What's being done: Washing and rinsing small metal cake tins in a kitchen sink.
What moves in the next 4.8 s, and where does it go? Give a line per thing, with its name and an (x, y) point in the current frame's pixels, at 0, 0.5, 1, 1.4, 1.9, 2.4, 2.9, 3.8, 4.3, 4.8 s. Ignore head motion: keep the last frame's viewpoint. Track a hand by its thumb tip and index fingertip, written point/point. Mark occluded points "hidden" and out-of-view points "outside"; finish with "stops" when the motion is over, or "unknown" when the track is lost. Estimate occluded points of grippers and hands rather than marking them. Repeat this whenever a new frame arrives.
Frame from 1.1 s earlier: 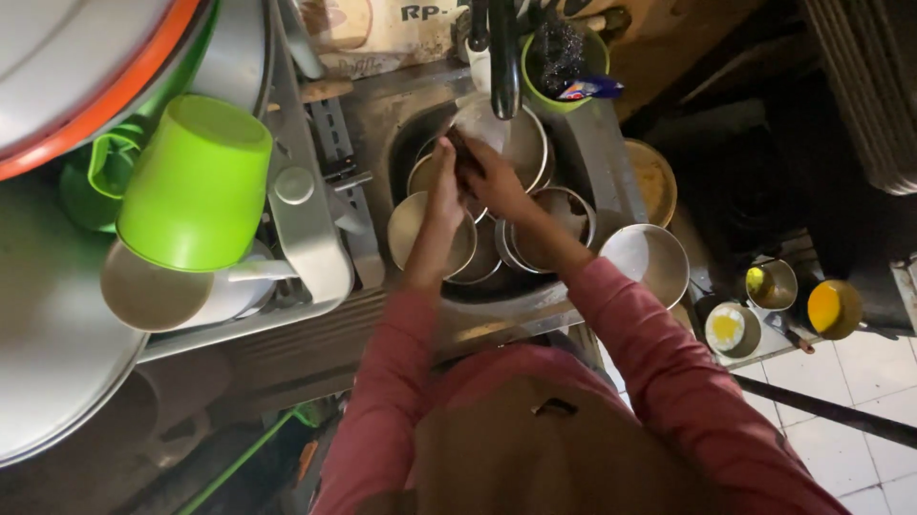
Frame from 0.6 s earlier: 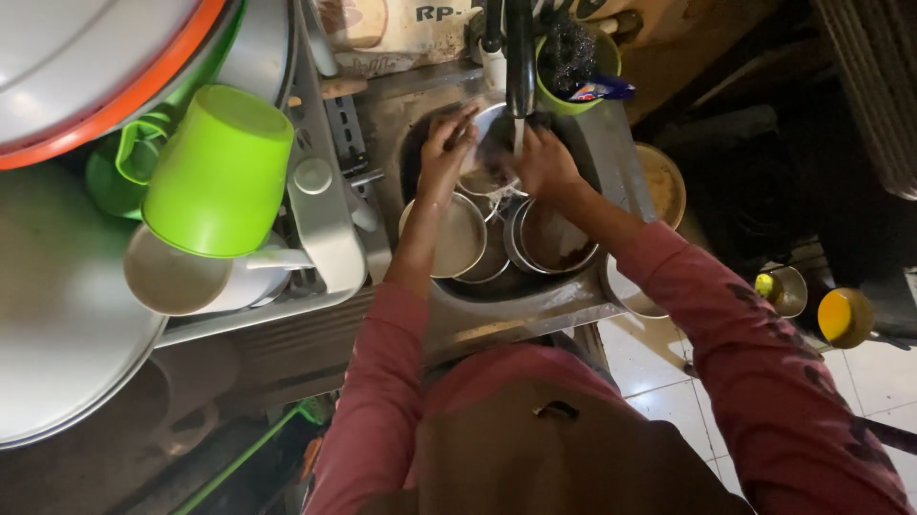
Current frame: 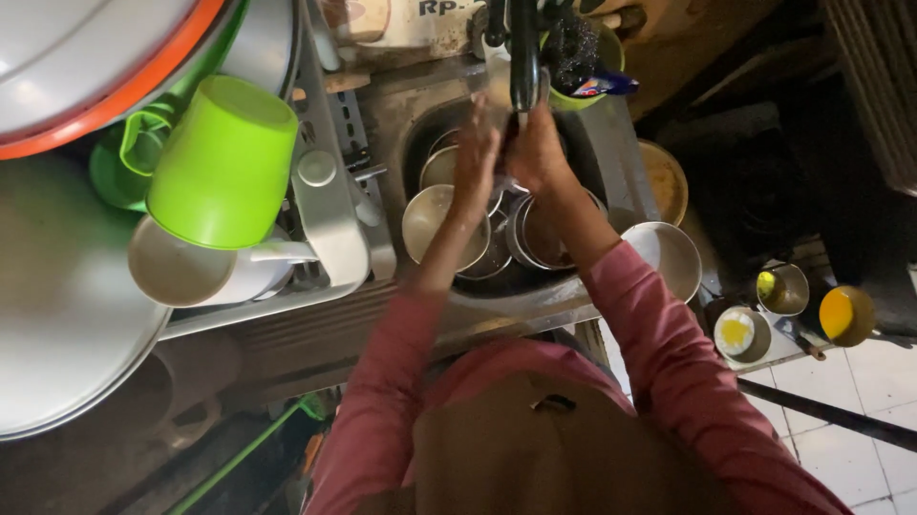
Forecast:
round metal cake tin: (499, 140) (523, 155) (500, 167) (503, 164) (537, 175) (625, 194) outside outside outside hidden
dark scrubbing cloth: (509, 143) (550, 243) stops
left hand: (491, 129)/(479, 101) (484, 141)/(517, 144) (503, 202)/(495, 186) (487, 229)/(494, 217) (478, 227)/(490, 207) (482, 254)/(488, 239) (576, 255)/(600, 246) (548, 238)/(568, 229) (489, 212)/(506, 199) (300, 269)/(265, 251)
right hand: (533, 93)/(495, 100) (589, 120)/(547, 113) (532, 191)/(545, 168) (547, 190)/(538, 166) (563, 204)/(579, 172) (649, 203)/(678, 182) outside outside outside (896, 392)/(859, 356)

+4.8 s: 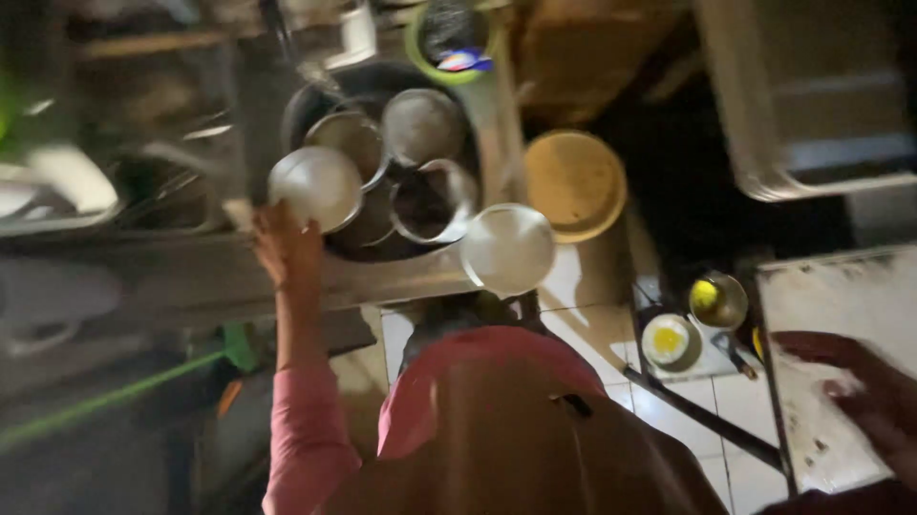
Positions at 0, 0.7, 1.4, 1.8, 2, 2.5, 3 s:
round metal cake tin: (315, 189) (379, 222) (367, 190) (369, 181) (374, 186) (379, 166) (412, 166)
dark scrubbing cloth: (421, 202) (469, 218) (380, 166) (399, 206) (401, 201) (394, 183) (399, 167)
left hand: (312, 222)/(282, 202) (342, 240)/(334, 237) (346, 181)/(337, 151) (350, 172)/(340, 149) (355, 172)/(346, 147) (364, 155)/(355, 125) (365, 155)/(370, 142)
right hand: (855, 381)/(828, 344) (452, 237)/(434, 218) (400, 177)/(392, 157) (390, 212)/(404, 211) (405, 214)/(415, 193) (399, 205)/(397, 179) (399, 155)/(395, 158)

